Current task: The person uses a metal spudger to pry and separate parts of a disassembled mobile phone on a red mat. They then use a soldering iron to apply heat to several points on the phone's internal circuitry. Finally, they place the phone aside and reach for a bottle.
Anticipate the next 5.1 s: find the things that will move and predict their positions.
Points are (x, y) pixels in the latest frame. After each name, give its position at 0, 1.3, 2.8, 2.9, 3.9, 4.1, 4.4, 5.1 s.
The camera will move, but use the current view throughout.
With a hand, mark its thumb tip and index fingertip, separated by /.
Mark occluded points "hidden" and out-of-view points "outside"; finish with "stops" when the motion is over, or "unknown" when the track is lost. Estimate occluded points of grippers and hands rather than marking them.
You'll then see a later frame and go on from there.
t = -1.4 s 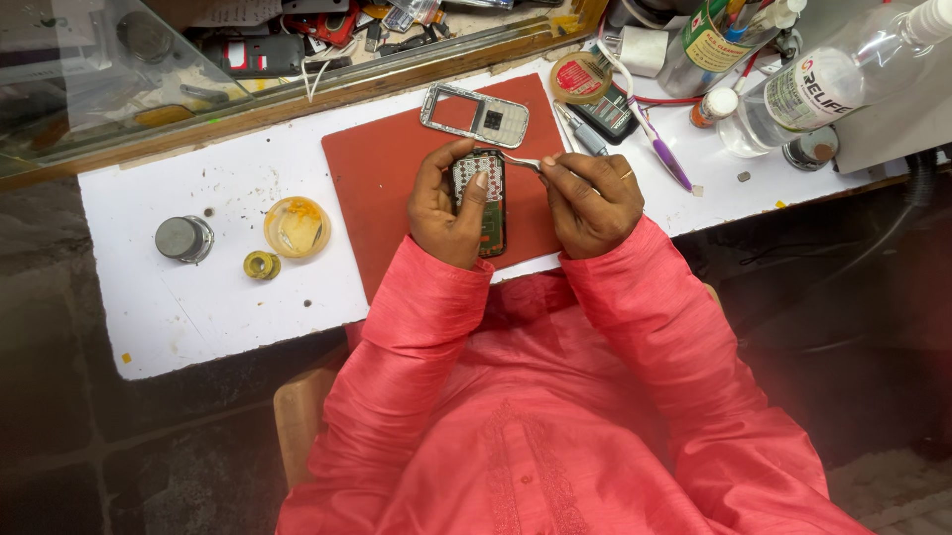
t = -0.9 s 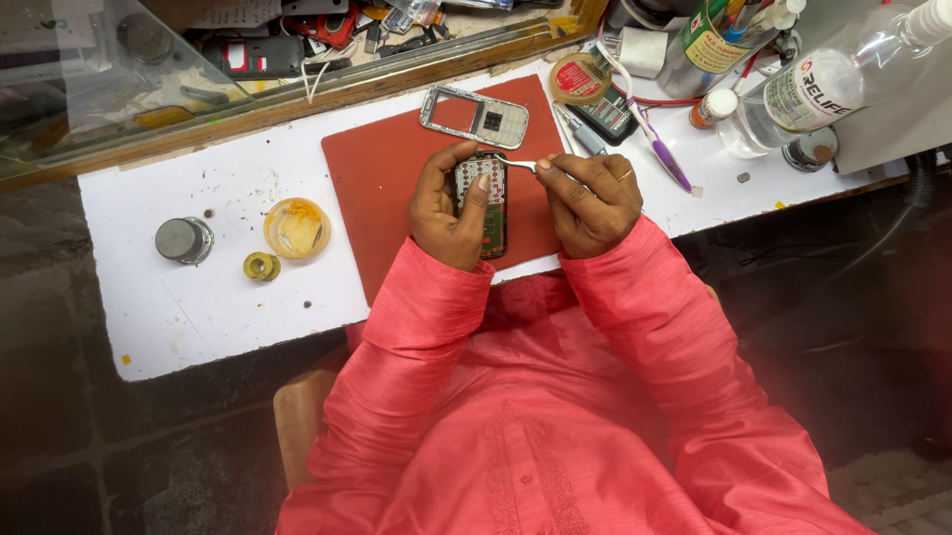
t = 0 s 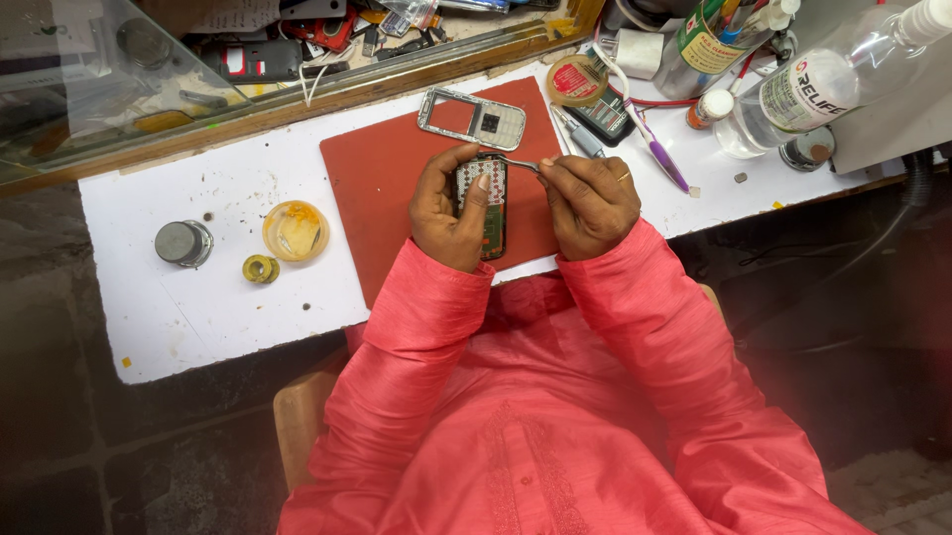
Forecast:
mobile phone body with green circuit board: (480, 207) (532, 235) (511, 199) (511, 199) (503, 193) (503, 193) (497, 188) (500, 180)
metal tweezers: (531, 166) (572, 182) (536, 182) (536, 182) (529, 160) stops
left hand: (485, 176)/(473, 149) (537, 211)/(528, 184) (489, 166)/(495, 155) (488, 167)/(496, 156) (456, 156)/(475, 133) (459, 164)/(474, 133) (489, 167)/(482, 130) (507, 179)/(506, 155)
right hand: (541, 173)/(542, 164) (556, 189)/(551, 194) (521, 200)/(524, 188) (521, 201)/(526, 189) (519, 181)/(514, 173) (519, 180)/(512, 173) (516, 179)/(511, 166) (511, 177)/(512, 147)

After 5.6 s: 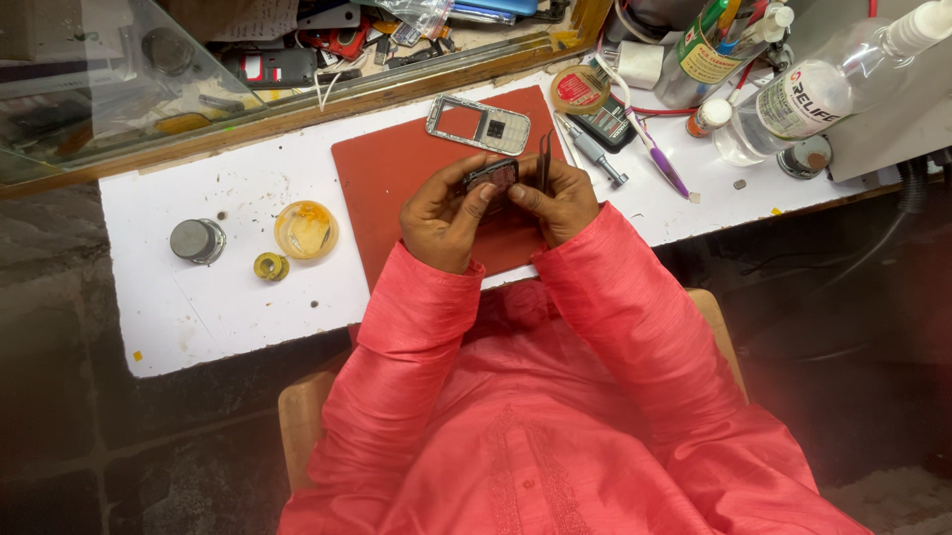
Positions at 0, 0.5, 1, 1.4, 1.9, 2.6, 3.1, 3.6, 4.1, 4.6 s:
mobile phone body with green circuit board: (492, 184) (488, 176) (501, 134) (466, 151) (443, 166) (486, 214) (462, 211) (459, 214) (468, 213) (434, 225)
metal tweezers: (544, 163) (539, 143) (541, 100) (539, 119) (484, 139) (532, 204) (501, 215) (503, 217) (503, 202) (602, 132)
left hand: (488, 188)/(484, 158) (467, 174)/(467, 156) (476, 170)/(469, 148) (433, 178)/(432, 148) (413, 182)/(409, 150) (463, 204)/(451, 173) (451, 187)/(436, 168) (451, 190)/(439, 174) (487, 216)/(472, 194) (416, 216)/(394, 199)
right hand: (510, 188)/(503, 174) (504, 176)/(500, 158) (511, 138)/(508, 122) (490, 158)/(508, 118) (468, 173)/(485, 151) (511, 190)/(511, 187) (492, 211)/(495, 211) (491, 213)/(494, 210) (493, 204)/(486, 183) (616, 140)/(612, 120)

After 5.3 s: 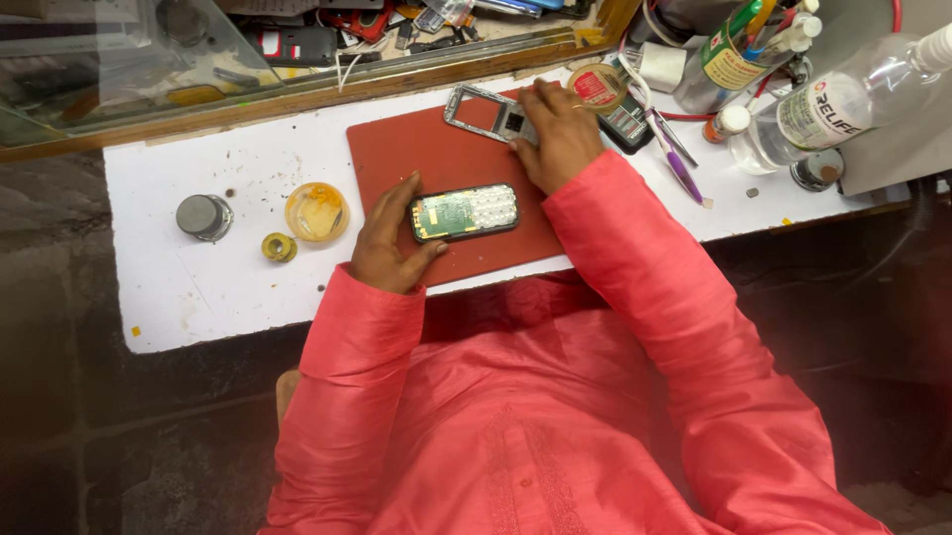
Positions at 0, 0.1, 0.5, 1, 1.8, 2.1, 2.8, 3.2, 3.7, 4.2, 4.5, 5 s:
mobile phone body with green circuit board: (464, 213) (465, 212) (473, 217) (473, 218) (479, 216) (480, 219) (480, 202) (485, 193) (490, 204) (482, 199) (483, 207) (483, 221)
silver phone front cover: (494, 116) (493, 116) (499, 122) (473, 210) (477, 211) (478, 214) (480, 189) (485, 187) (489, 198) (482, 192) (482, 201) hidden
left hand: (446, 250)/(414, 174) (446, 251)/(413, 172) (451, 255)/(414, 174) (458, 259)/(400, 165) (457, 251)/(444, 196) (456, 255)/(447, 206) (461, 207)/(453, 170) (465, 202)/(454, 172) (451, 214)/(453, 173) (440, 179)/(447, 152) (435, 194)/(439, 179) (444, 227)/(443, 204)
right hand: (510, 139)/(516, 82) (508, 146)/(514, 77) (506, 152)/(527, 102) (513, 212)/(481, 190) (509, 244)/(493, 197) (514, 242)/(497, 201) (515, 209)/(500, 174) (520, 197)/(514, 169) (532, 210)/(532, 183) (522, 208)/(509, 189) (525, 219)/(516, 194) (534, 214)/(523, 192)

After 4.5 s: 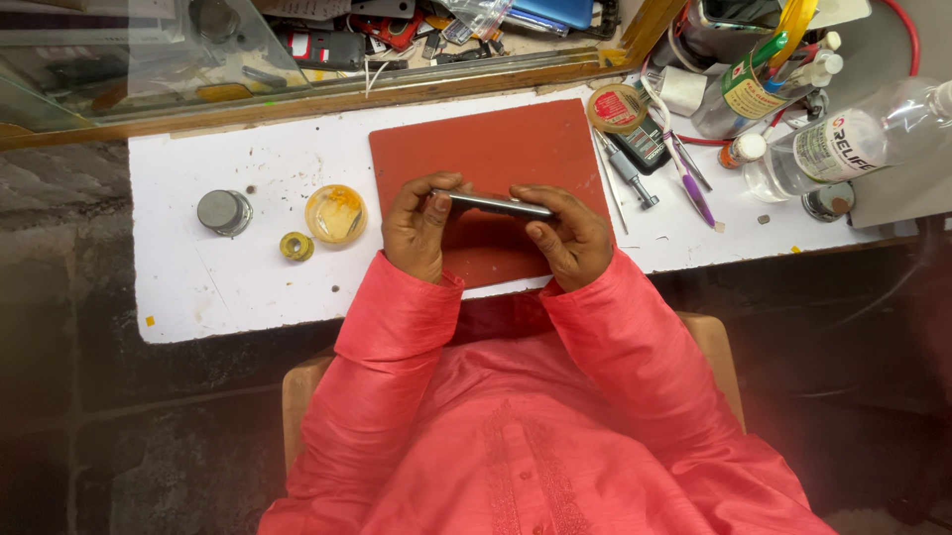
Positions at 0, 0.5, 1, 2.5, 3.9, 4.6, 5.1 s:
mobile phone body with green circuit board: (495, 207) (494, 222) (508, 220) (490, 227) stops
round amber flux tub: (336, 215) (336, 215) (336, 215) (315, 182) (321, 175) (316, 130) (287, 149)
round lid with red label: (616, 108) (616, 108) (616, 108) (605, 96) (330, 169) (318, 122) (283, 142)
small yellow wire spool: (296, 247) (296, 247) (296, 247) hidden (233, 251) (221, 251) (208, 262)
left hand: (444, 192)/(448, 177) (451, 226)/(450, 203) (474, 225)/(456, 203) (369, 197)/(255, 131) (281, 231)/(247, 223) (261, 235)/(237, 227) (274, 252)/(252, 240)
right hand: (535, 222)/(527, 196) (544, 217)/(533, 194) (539, 252)/(550, 189) (596, 127)/(608, 74) (350, 196)/(314, 149) (336, 153)/(291, 114) (557, 253)/(545, 220)

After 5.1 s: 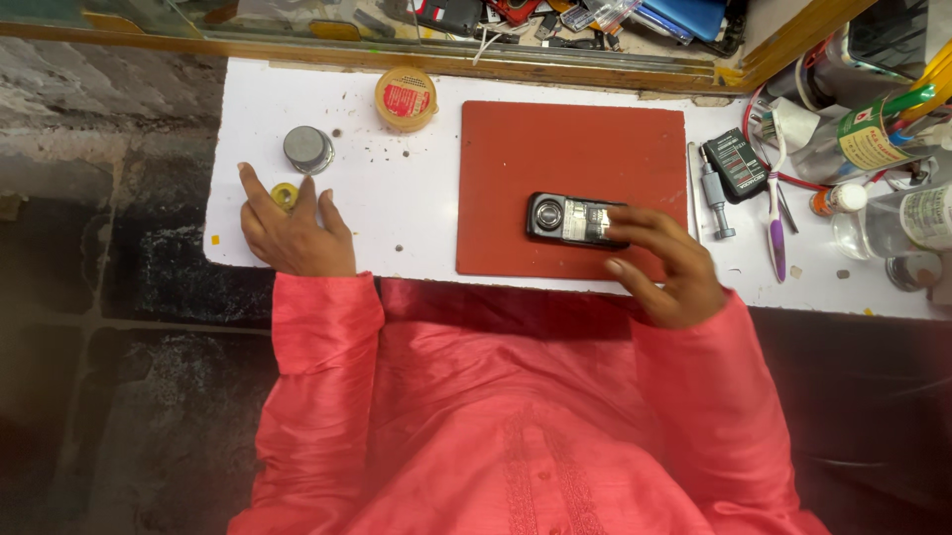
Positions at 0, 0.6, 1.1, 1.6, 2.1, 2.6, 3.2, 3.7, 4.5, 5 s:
small yellow wire spool: (284, 196) hidden hidden (256, 204) stops
grey precision screwdriver: (714, 192) (714, 192) (714, 192) (714, 192) (714, 192) (714, 192) (717, 197) (820, 262) (752, 272) (730, 271)
left hand: (331, 201)/(313, 185) (294, 187)/(284, 185) (286, 189)/(279, 185) (352, 194)/(346, 199) (342, 197)/(342, 194) (350, 202)/(333, 210) (361, 205)/(352, 201) (373, 188)/(358, 185) stops
right hand: (610, 264)/(606, 230) (635, 307)/(633, 276) (627, 312)/(628, 282) (642, 310)/(643, 281) (739, 292)/(752, 273) (737, 248)/(755, 249) (711, 217)/(722, 198) (809, 294)/(808, 272) (755, 292)/(757, 272) (735, 289)/(739, 271)

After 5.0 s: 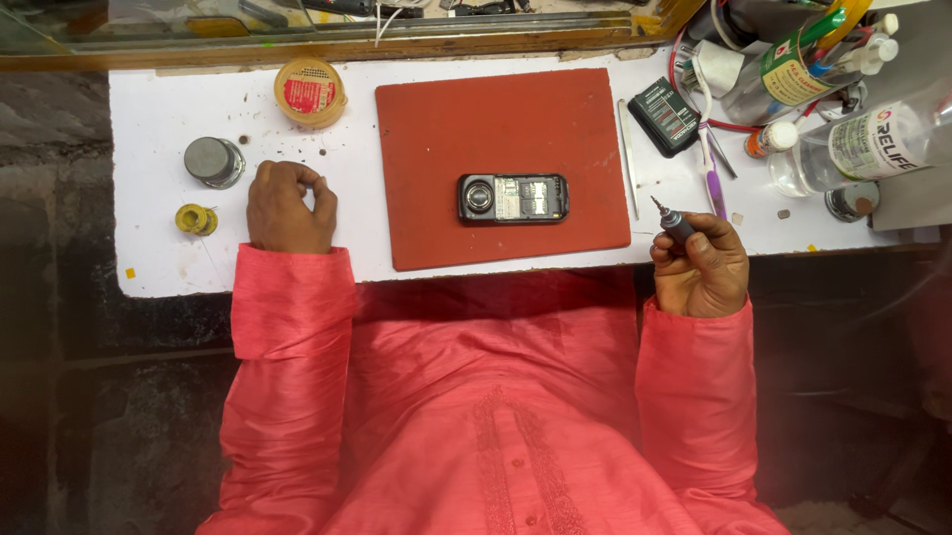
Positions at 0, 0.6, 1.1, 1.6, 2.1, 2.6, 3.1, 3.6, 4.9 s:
grey precision screwdriver: (675, 224) (675, 227) (676, 227) (676, 228) (672, 229) (617, 239) (554, 254) (565, 256) (635, 252)
left hand: (319, 185)/(309, 186) (337, 191)/(321, 187) (324, 189)/(321, 190) (321, 191)/(308, 184) (330, 189)/(321, 188) (418, 225)/(395, 214) (491, 250)/(467, 227) (500, 252)/(484, 231) (473, 239)/(459, 166)
right hand: (698, 238)/(700, 219) (698, 239)/(700, 220) (699, 240)/(702, 222) (700, 242)/(703, 222) (693, 242)/(695, 223) (631, 253)/(638, 234) (565, 265)/(569, 247) (572, 264)/(595, 220) (630, 262)/(672, 237)

